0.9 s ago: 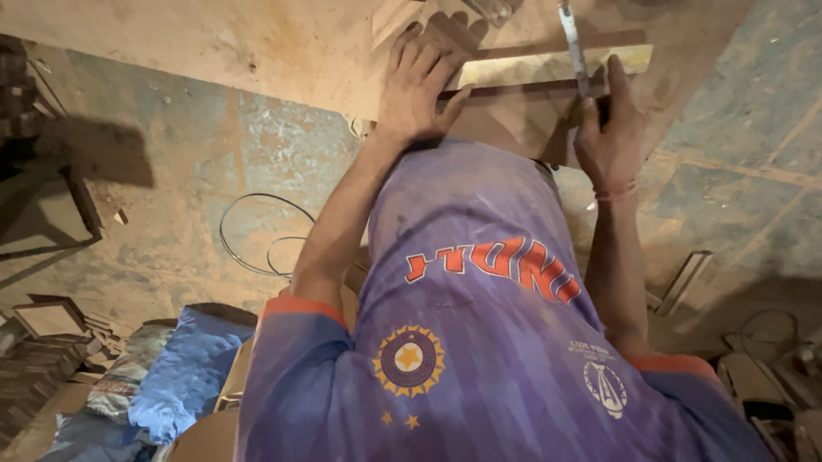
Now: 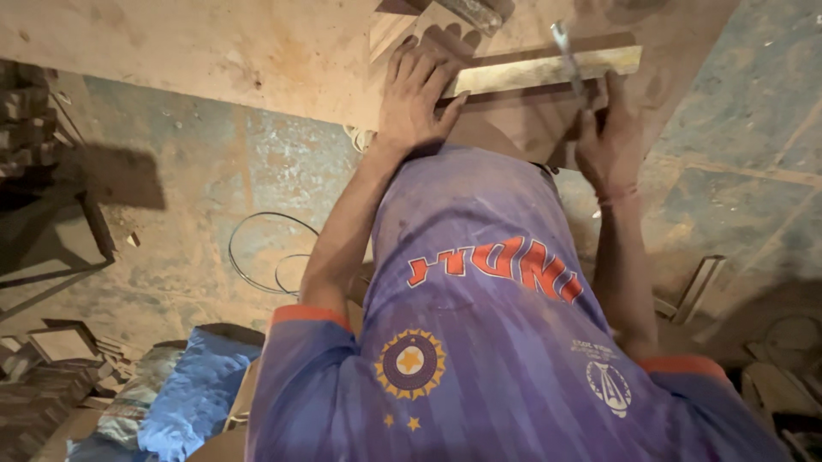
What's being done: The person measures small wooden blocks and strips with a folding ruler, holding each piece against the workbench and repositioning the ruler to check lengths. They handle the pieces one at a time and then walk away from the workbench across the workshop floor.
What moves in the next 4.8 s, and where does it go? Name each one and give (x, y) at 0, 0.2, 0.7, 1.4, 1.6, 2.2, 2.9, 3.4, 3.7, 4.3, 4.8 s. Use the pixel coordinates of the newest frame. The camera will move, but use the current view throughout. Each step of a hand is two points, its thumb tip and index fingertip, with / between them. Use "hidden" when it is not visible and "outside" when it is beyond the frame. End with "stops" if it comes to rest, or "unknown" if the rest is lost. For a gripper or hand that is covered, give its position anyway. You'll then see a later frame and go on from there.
long pale wooden strip: (542, 71) (543, 70) (549, 63) (549, 37) (543, 32) (552, 40) (575, 30) (586, 16) (600, 129) (532, 221) (486, 342)
thin metal ruler: (570, 67) (541, 92) (611, 66) (597, 49) (605, 67) (590, 81) hidden hidden hidden hidden hidden
left hand: (463, 99)/(457, 64) (463, 98)/(457, 62) (467, 95)/(467, 51) (474, 65)/(472, 21) (485, 57)/(483, 16) (496, 73)/(495, 37) (508, 78)/(524, 38) (528, 63)/(529, 36) (543, 126)/(557, 112) (505, 200)/(524, 197) (461, 295)/(499, 304)
right hand: (589, 116)/(611, 75) (561, 128)/(571, 95) (608, 109)/(614, 88) (593, 73)/(605, 56) (593, 82)/(601, 69) (576, 78)/(613, 76) (494, 244)/(498, 254) (455, 234)/(451, 243) (442, 246)/(441, 256) (444, 238)/(434, 247) (442, 223)/(429, 236)

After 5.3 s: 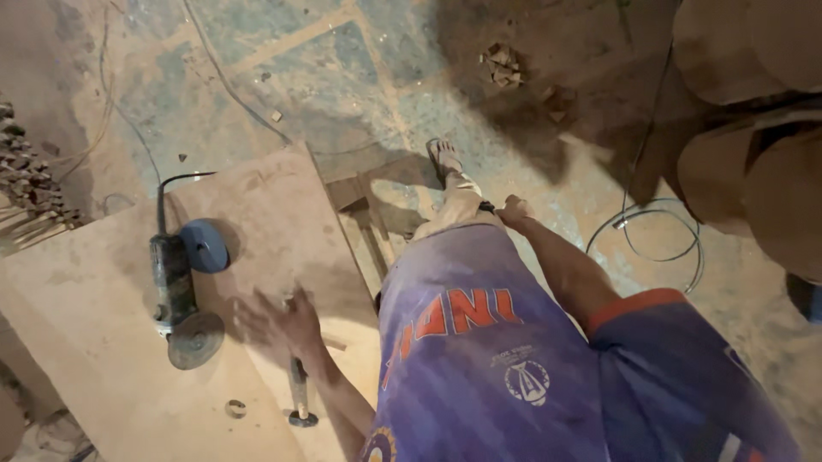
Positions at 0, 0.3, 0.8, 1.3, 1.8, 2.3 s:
left hand: (301, 283)/(255, 286) (314, 305)/(281, 312) (338, 347)/(318, 352) (395, 230)/(385, 218) (421, 181)/(409, 163) (382, 159)/(376, 169)
right hand: (482, 206)/(501, 198) (479, 212)/(502, 203) (468, 211)/(495, 206) (481, 212)/(497, 189) (512, 188)/(535, 177) (502, 117)/(510, 121)

